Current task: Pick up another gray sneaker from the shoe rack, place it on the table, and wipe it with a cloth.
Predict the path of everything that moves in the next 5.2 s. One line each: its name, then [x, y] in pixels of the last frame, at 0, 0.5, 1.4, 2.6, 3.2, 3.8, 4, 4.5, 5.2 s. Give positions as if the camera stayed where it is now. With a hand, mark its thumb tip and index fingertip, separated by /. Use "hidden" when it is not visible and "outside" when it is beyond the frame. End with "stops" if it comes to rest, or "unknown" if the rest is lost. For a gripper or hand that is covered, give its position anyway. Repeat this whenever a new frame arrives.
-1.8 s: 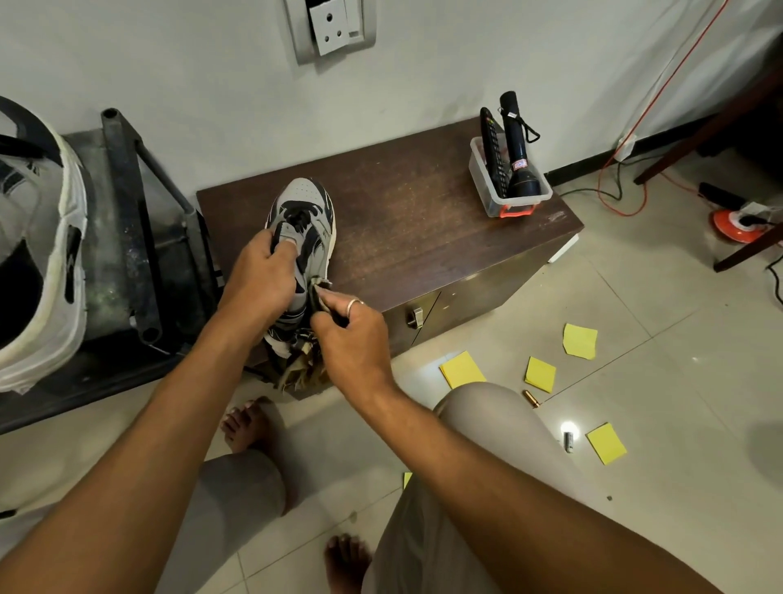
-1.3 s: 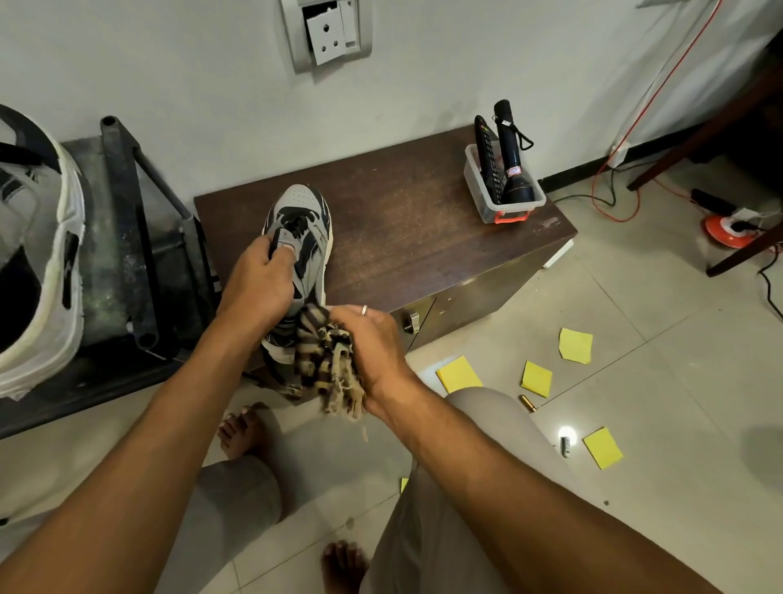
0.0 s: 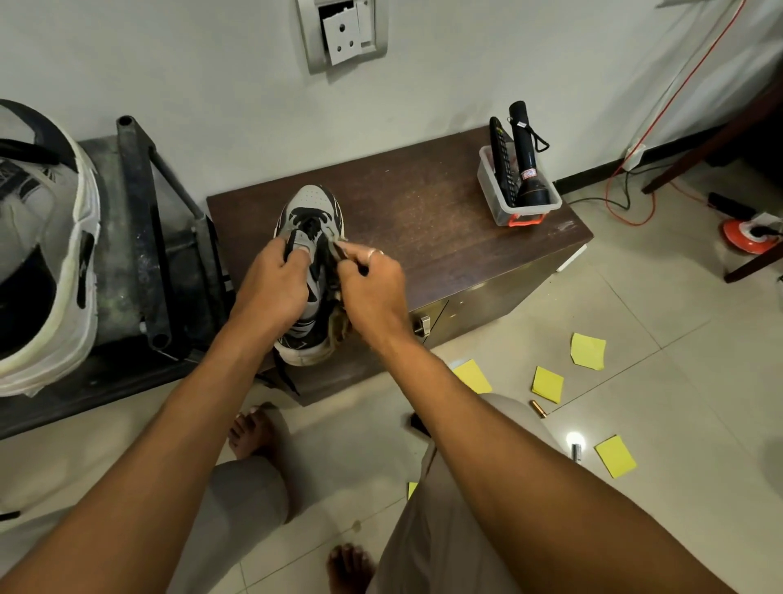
gray and black sneaker: [311, 276] [310, 273] [311, 270] [296, 291] stops
frayed brown patterned cloth: [340, 306] [331, 283] [346, 300] [367, 280] [336, 296] [343, 263] [344, 257] [345, 243] [336, 336]
left hand: [302, 242]/[313, 250] [299, 239]/[307, 244] [318, 243]/[313, 225] [304, 269]/[310, 234] [307, 278]/[315, 221] stops
right hand: [344, 264]/[327, 251] [334, 250]/[317, 242] [350, 249]/[333, 251] [374, 235]/[357, 233] [340, 259]/[333, 243] [343, 228]/[335, 215] [344, 225]/[335, 215] [345, 209]/[334, 197] [333, 289]/[321, 279]

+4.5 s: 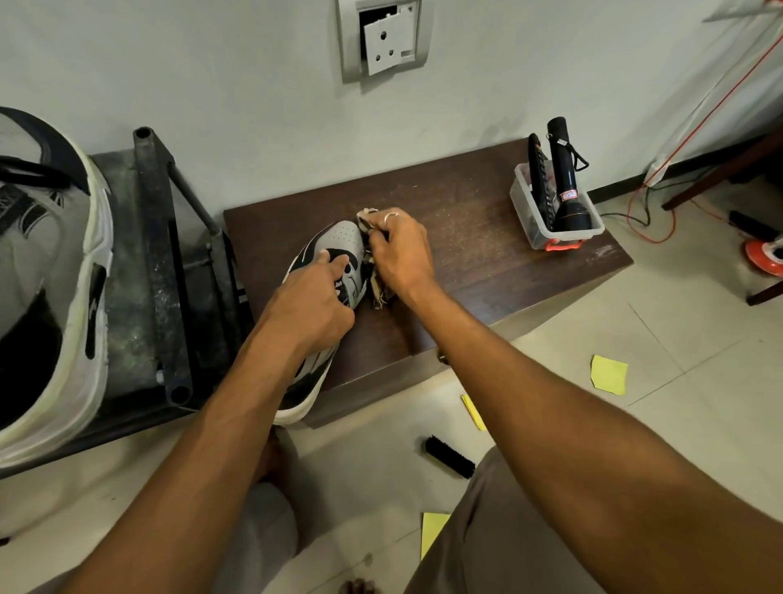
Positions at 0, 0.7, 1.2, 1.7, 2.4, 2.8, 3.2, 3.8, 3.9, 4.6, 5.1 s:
gray and black sneaker: [321, 321] [324, 325] [322, 323] [337, 329] [335, 330] [334, 329] [338, 329] [348, 306] [347, 300] [332, 255] [329, 252]
frayed brown patterned cloth: [373, 267] [365, 372] [351, 383] [418, 325] [395, 323] [394, 315] [395, 344] [451, 313] [447, 305] [441, 314] [434, 313]
left hand: [333, 310]/[343, 245] [332, 305]/[341, 245] [332, 300]/[339, 243] [346, 313]/[367, 259] [344, 315]/[371, 259] [343, 318]/[371, 259] [342, 315]/[367, 257] [348, 294]/[395, 259] [347, 291]/[399, 261] [393, 288]/[394, 231] [394, 288]/[393, 243]
right hand: [375, 231]/[363, 217] [363, 321]/[350, 309] [354, 329]/[338, 313] [420, 287]/[413, 261] [395, 279]/[383, 272] [396, 267]/[391, 260] [387, 292]/[377, 287] [455, 264]/[451, 242] [454, 261]/[449, 240] [444, 274]/[440, 260] [450, 274]/[445, 265]

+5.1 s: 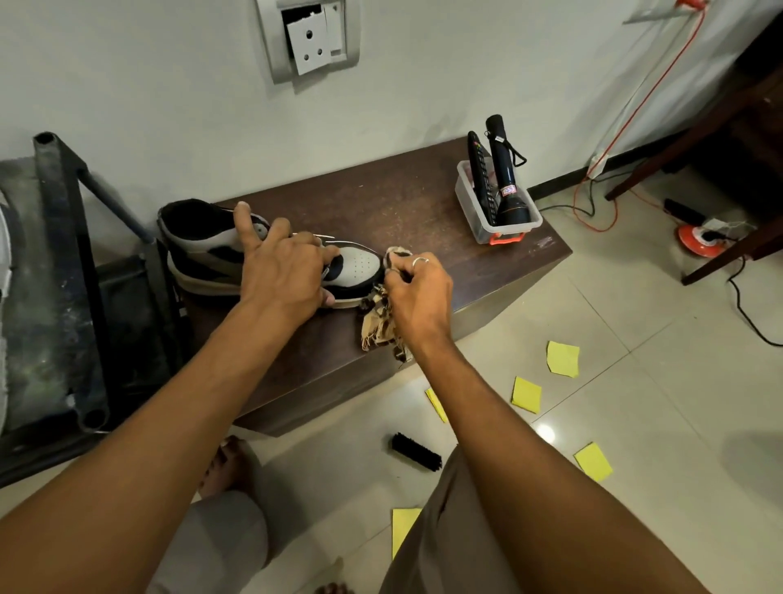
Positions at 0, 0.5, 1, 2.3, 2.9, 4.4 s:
gray and black sneaker: [269, 257] [271, 256] [267, 258] [270, 256] [320, 246] [314, 243]
frayed brown patterned cloth: [380, 312] [353, 353] [385, 309] [396, 304] [397, 352] [356, 332]
left hand: [339, 291]/[336, 245] [337, 288]/[332, 248] [338, 291]/[333, 249] [332, 289]/[340, 246] [290, 305]/[336, 281] [310, 279]/[287, 236]
right hand: [394, 273]/[389, 264] [351, 302]/[351, 295] [390, 264]/[381, 248] [398, 262]/[382, 247] [384, 320]/[365, 305] [351, 285]/[344, 295]

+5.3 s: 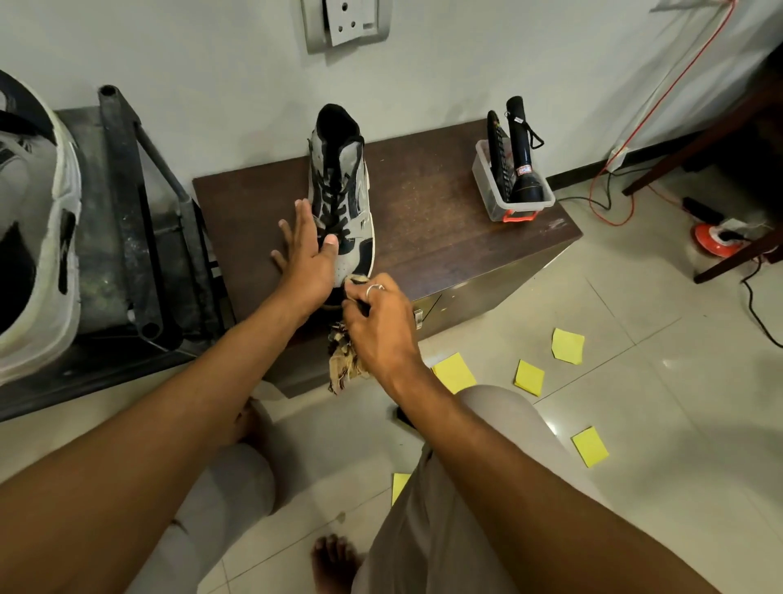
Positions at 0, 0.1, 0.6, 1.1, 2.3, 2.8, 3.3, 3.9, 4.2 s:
frayed brown patterned cloth: [345, 349] [345, 355] [355, 351] [371, 313] [384, 289] [383, 280] [377, 280] [381, 276] [387, 274]
left hand: [328, 238]/[303, 200] [328, 237]/[302, 204] [318, 235]/[299, 208] [316, 233]/[303, 206] [340, 221]/[310, 188] [335, 224]/[308, 190] stops
right hand: [348, 296]/[345, 282] [346, 304]/[342, 292] [345, 286]/[336, 275] [370, 259]/[356, 245] [367, 235]/[362, 249] [369, 233]/[355, 223] [363, 229]/[350, 218] [362, 228]/[355, 212] [369, 223]/[364, 210]

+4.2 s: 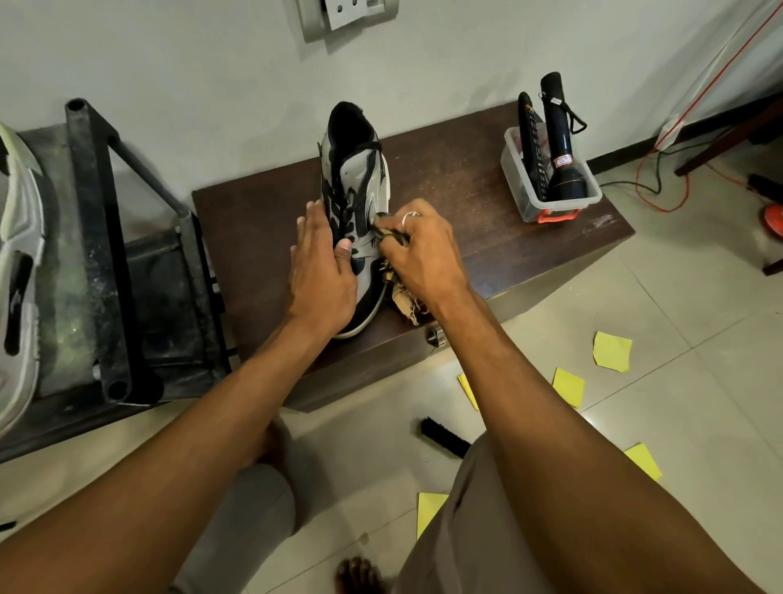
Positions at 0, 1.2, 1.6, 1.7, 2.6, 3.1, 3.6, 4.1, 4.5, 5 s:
gray and black sneaker: [356, 219] [357, 220] [357, 220] [359, 220] [349, 260] [346, 259] stops
frayed brown patterned cloth: [405, 291] [405, 303] [401, 284] [394, 279] [392, 303] [382, 275] [377, 269] [362, 266] [366, 267] [382, 283]
left hand: [340, 239]/[311, 200] [339, 240]/[313, 201] [341, 240]/[315, 201] [342, 241]/[314, 202] [331, 280]/[304, 238] [343, 250]/[291, 209] [341, 246]/[304, 206] [338, 244]/[306, 206] [334, 242]/[307, 206] [330, 239]/[306, 205]
right hand: [382, 235]/[377, 220] [381, 246]/[376, 247] [393, 227]/[387, 216] [381, 232]/[381, 206] [378, 238]/[372, 233] [383, 235]/[375, 215] [379, 232]/[371, 213] [362, 235]/[355, 209] [365, 230]/[358, 209] [375, 232]/[366, 231]

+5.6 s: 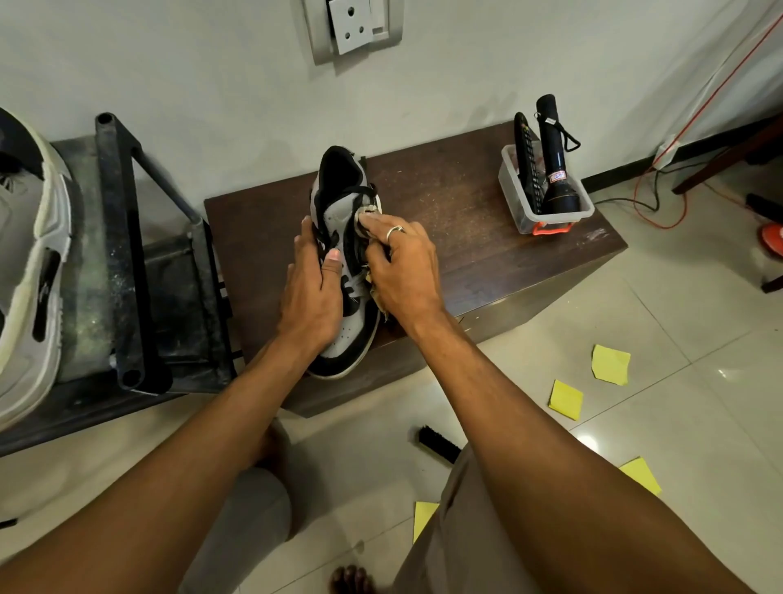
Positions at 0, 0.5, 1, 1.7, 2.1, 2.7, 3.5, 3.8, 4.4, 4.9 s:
gray and black sneaker: [344, 261] [345, 262] [345, 262] [344, 261] [343, 261] [343, 260] [344, 259] [322, 261] [317, 254] [315, 254]
frayed brown patterned cloth: [372, 272] [382, 300] [384, 296] [357, 264] [361, 271] [363, 271] [383, 280] [392, 302] [355, 273] [355, 273]
left hand: [331, 246]/[308, 213] [333, 246]/[308, 214] [333, 246]/[308, 213] [331, 245]/[310, 215] [330, 244]/[311, 217] [327, 243]/[309, 213] [334, 250]/[306, 212] [304, 254]/[292, 229] [320, 218]/[303, 192] [307, 215]/[295, 195]
right hand: [374, 240]/[363, 215] [377, 245]/[365, 254] [376, 237]/[364, 232] [363, 233]/[352, 206] [362, 239]/[346, 228] [365, 238]/[348, 228] [383, 240]/[379, 220] [377, 246]/[372, 241] [356, 221]/[355, 207] [349, 237]/[345, 219]

